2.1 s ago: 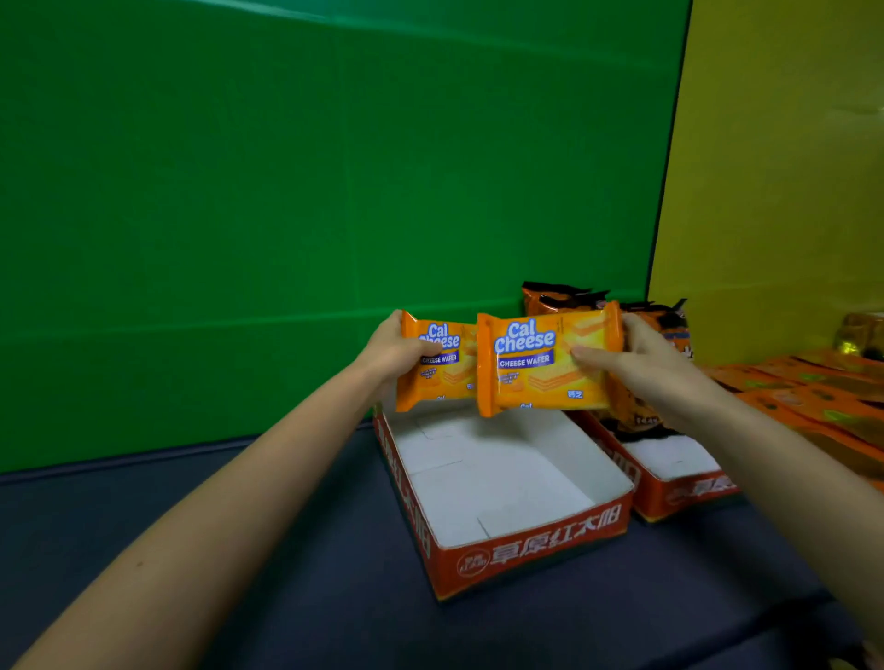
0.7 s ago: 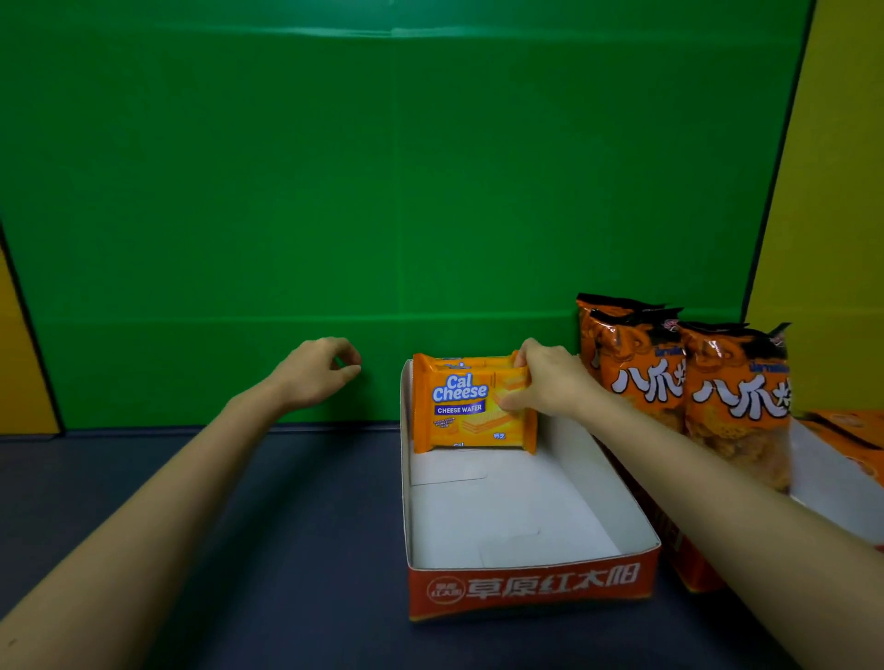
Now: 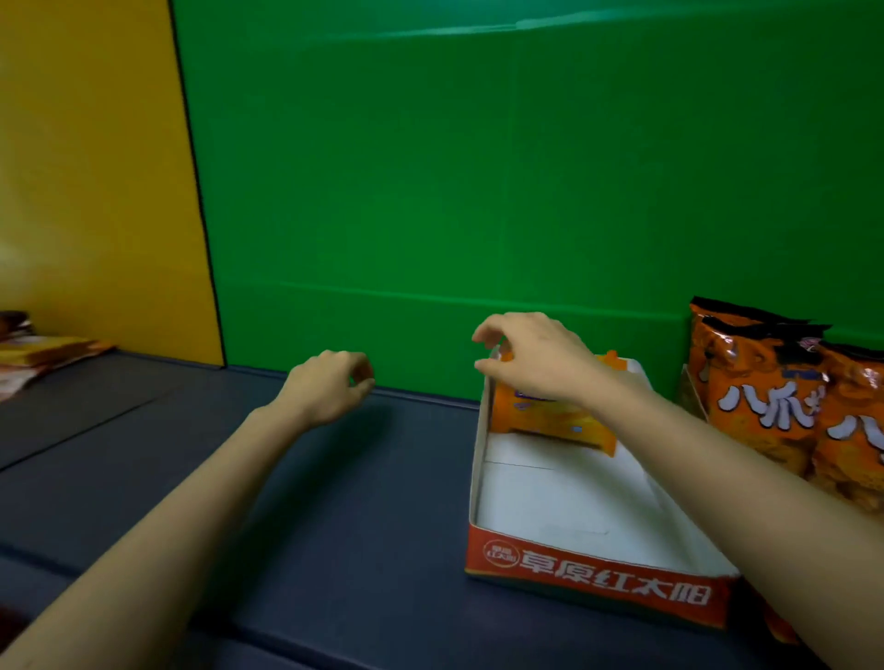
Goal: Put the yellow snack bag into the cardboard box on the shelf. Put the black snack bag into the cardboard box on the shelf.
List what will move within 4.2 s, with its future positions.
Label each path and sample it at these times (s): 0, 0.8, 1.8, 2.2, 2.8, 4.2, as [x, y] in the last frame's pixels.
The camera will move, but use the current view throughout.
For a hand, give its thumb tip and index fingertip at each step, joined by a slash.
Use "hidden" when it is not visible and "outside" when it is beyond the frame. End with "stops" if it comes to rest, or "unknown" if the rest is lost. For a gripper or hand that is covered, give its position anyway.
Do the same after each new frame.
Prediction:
black and orange snack bag: hidden outside outside outside outside [45, 399]
black and orange snack bag: hidden outside outside outside outside [28, 476]
left hand: [374, 372]/[372, 369] outside outside outside outside outside/[58, 372]
right hand: [474, 357]/[469, 331] outside/[9, 406] outside outside outside outside/[62, 437]

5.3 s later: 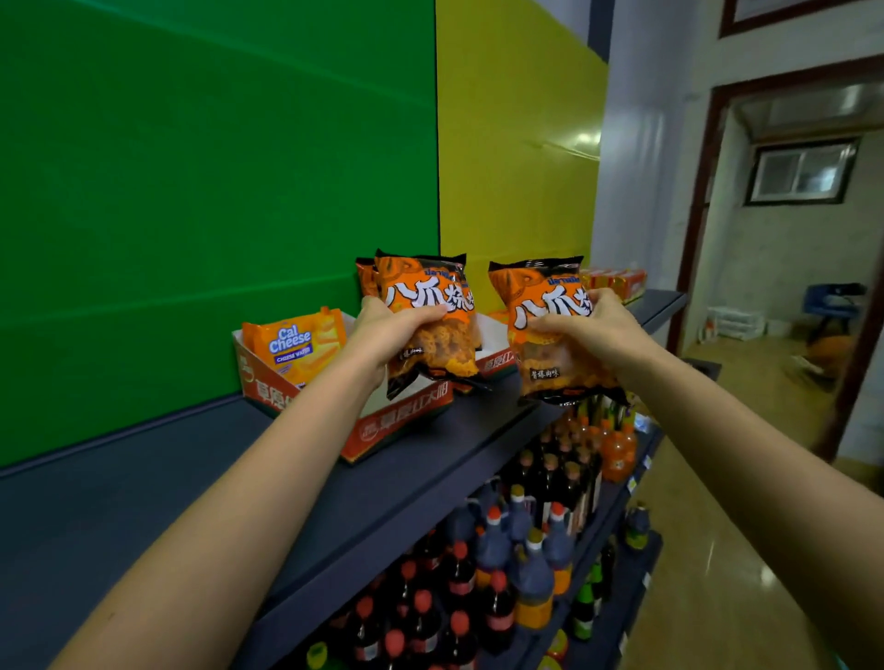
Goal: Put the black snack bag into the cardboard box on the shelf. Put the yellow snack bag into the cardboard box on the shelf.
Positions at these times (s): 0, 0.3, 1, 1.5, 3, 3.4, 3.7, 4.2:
black and orange snack bag: [430, 322] [440, 301] [447, 301] [441, 313] hidden hidden hidden hidden
black and orange snack bag: [555, 329] [545, 298] [515, 253] [482, 307] hidden hidden hidden hidden
left hand: [451, 301]/[402, 303] [463, 281]/[416, 285] [452, 303]/[410, 289] [444, 317]/[406, 299] unknown
right hand: [528, 316]/[574, 295] [524, 289]/[559, 272] [501, 248]/[518, 238] [468, 312]/[482, 283] unknown

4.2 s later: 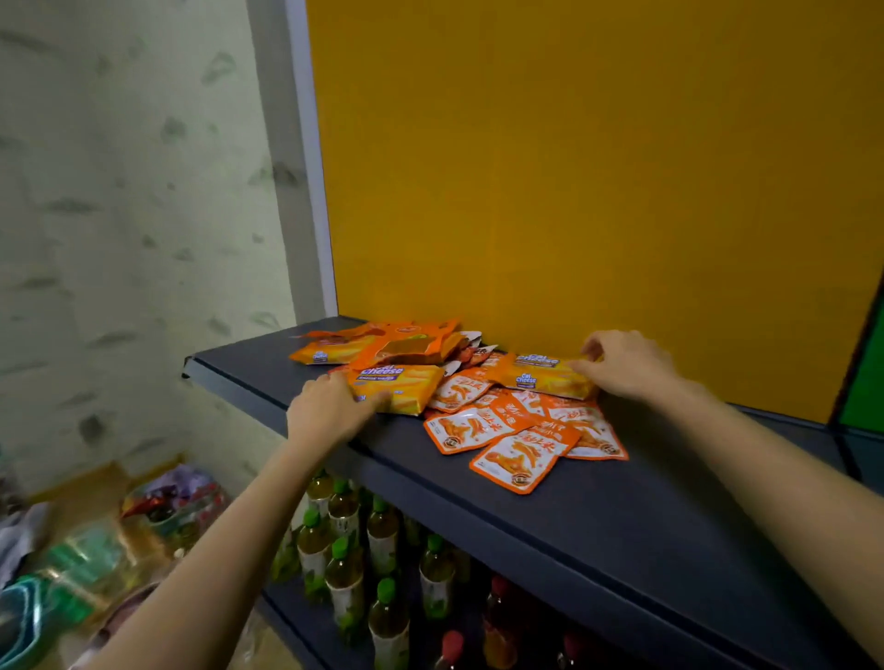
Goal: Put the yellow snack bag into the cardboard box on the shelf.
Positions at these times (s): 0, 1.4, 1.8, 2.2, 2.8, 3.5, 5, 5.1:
yellow Cal Cheese wafer pack: [391, 387] [391, 367] [547, 368] outside hidden hidden hidden hidden
yellow Cal Cheese wafer pack: [541, 374] [602, 365] [831, 435] hidden hidden hidden hidden hidden
left hand: [389, 383]/[347, 389] [379, 349]/[380, 353] [536, 343]/[527, 353] outside unknown
right hand: [563, 359]/[581, 349] [593, 350]/[614, 359] [862, 427]/[881, 440] unknown

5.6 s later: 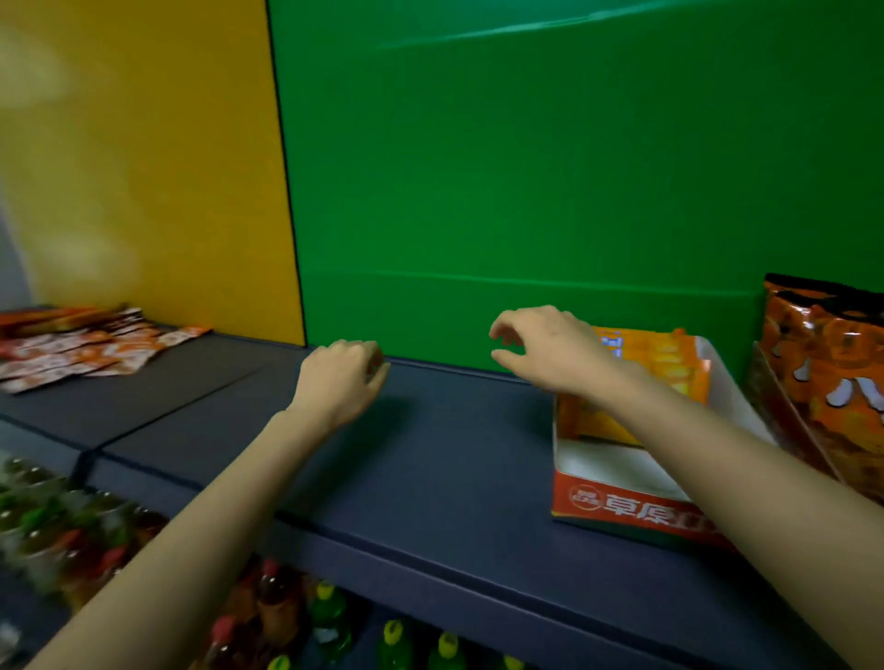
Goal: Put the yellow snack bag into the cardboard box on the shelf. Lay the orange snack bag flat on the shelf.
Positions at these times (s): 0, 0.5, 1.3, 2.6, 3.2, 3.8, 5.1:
flat orange snack-stick bag: outside outside outside [20, 313] [46, 323] [31, 277] [375, 442]
flat orange snack-stick bag: [55, 318] [55, 318] [55, 318] [64, 321] [78, 307] [80, 294] [206, 594]
left hand: [389, 355]/[378, 355] [101, 384]/[93, 387] outside outside [16, 311]/[19, 316] outside [313, 377]/[316, 376]
right hand: [490, 347]/[488, 326] [210, 381]/[221, 360] outside [73, 308]/[80, 310] [104, 290]/[89, 291] [108, 285]/[91, 288] outside

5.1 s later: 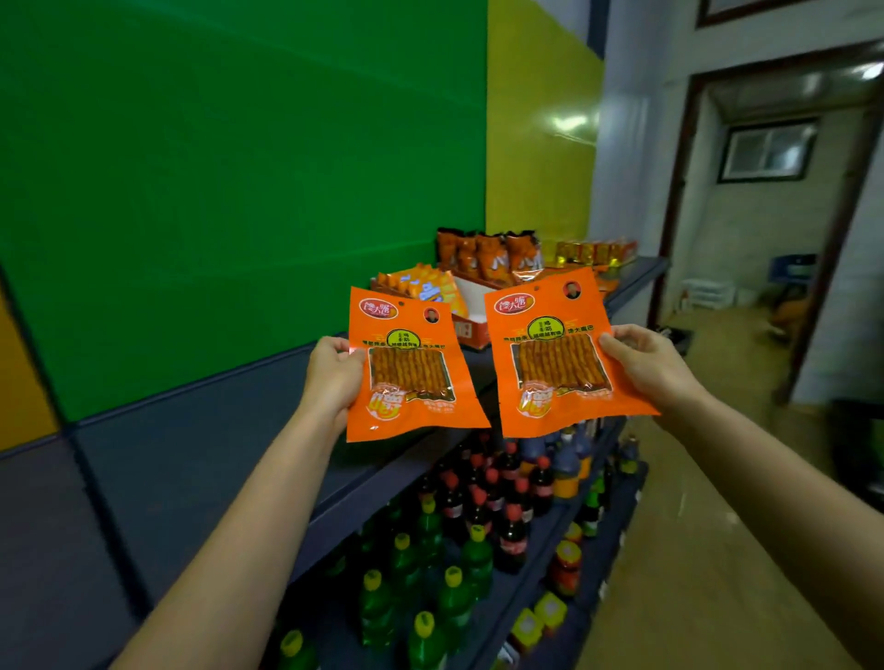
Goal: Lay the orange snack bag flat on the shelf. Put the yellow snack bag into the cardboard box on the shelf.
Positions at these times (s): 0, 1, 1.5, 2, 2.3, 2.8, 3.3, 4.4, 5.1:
flat orange snack-stick bag: [409, 367] [644, 297] [663, 278] [628, 256] [610, 261] [596, 272] [601, 275] hidden hidden
flat orange snack-stick bag: [559, 355] [752, 286] [750, 265] [687, 242] [654, 244] [626, 260] [629, 261] hidden hidden
left hand: [362, 342]/[357, 343] [618, 277]/[616, 279] [643, 266]/[643, 267] [612, 249]/[618, 245] [595, 255]/[601, 252] [583, 264]/[572, 260] [588, 267]/[577, 260] [624, 329]/[621, 339] [572, 494]/[560, 524]
right hand: [600, 330]/[591, 337] [781, 271]/[775, 278] [768, 252]/[764, 256] [700, 232]/[693, 236] [659, 236]/[653, 239] [621, 253]/[614, 259] [619, 254]/[614, 253] [610, 301]/[594, 301] [528, 396]/[494, 401]

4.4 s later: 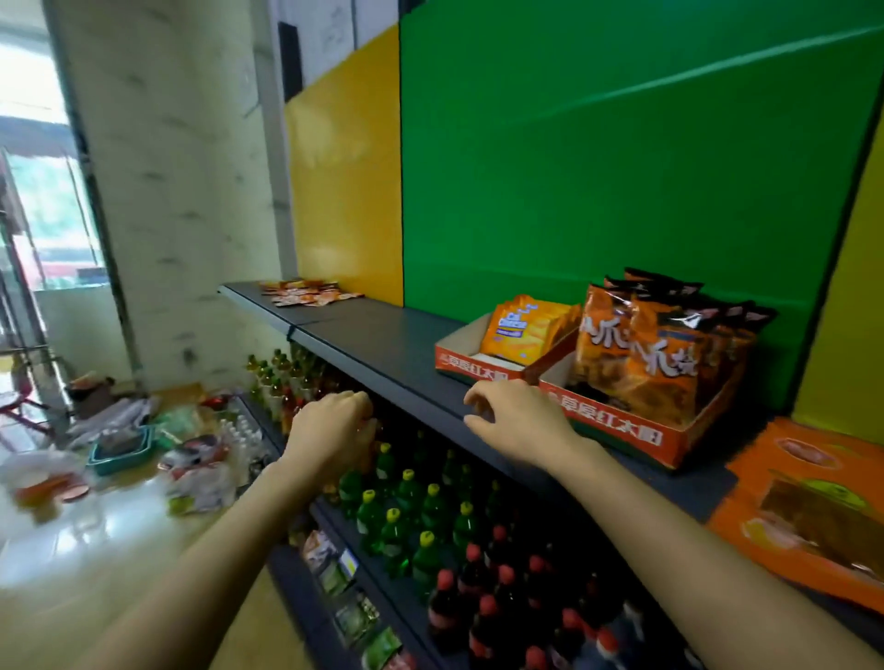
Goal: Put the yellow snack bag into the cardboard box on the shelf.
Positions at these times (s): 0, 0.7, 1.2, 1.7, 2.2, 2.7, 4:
left hand: [376, 407]/[366, 408] [245, 353]/[242, 355] [230, 305]/[226, 307] [217, 292]/[217, 293] [218, 281]/[217, 284] [247, 271]/[244, 274] [265, 275]/[268, 275]
right hand: [462, 410]/[461, 395] [290, 332]/[296, 327] [275, 295]/[281, 293] [266, 287]/[271, 286] [268, 277]/[277, 279] [293, 270]/[306, 278] [301, 272]/[296, 273]

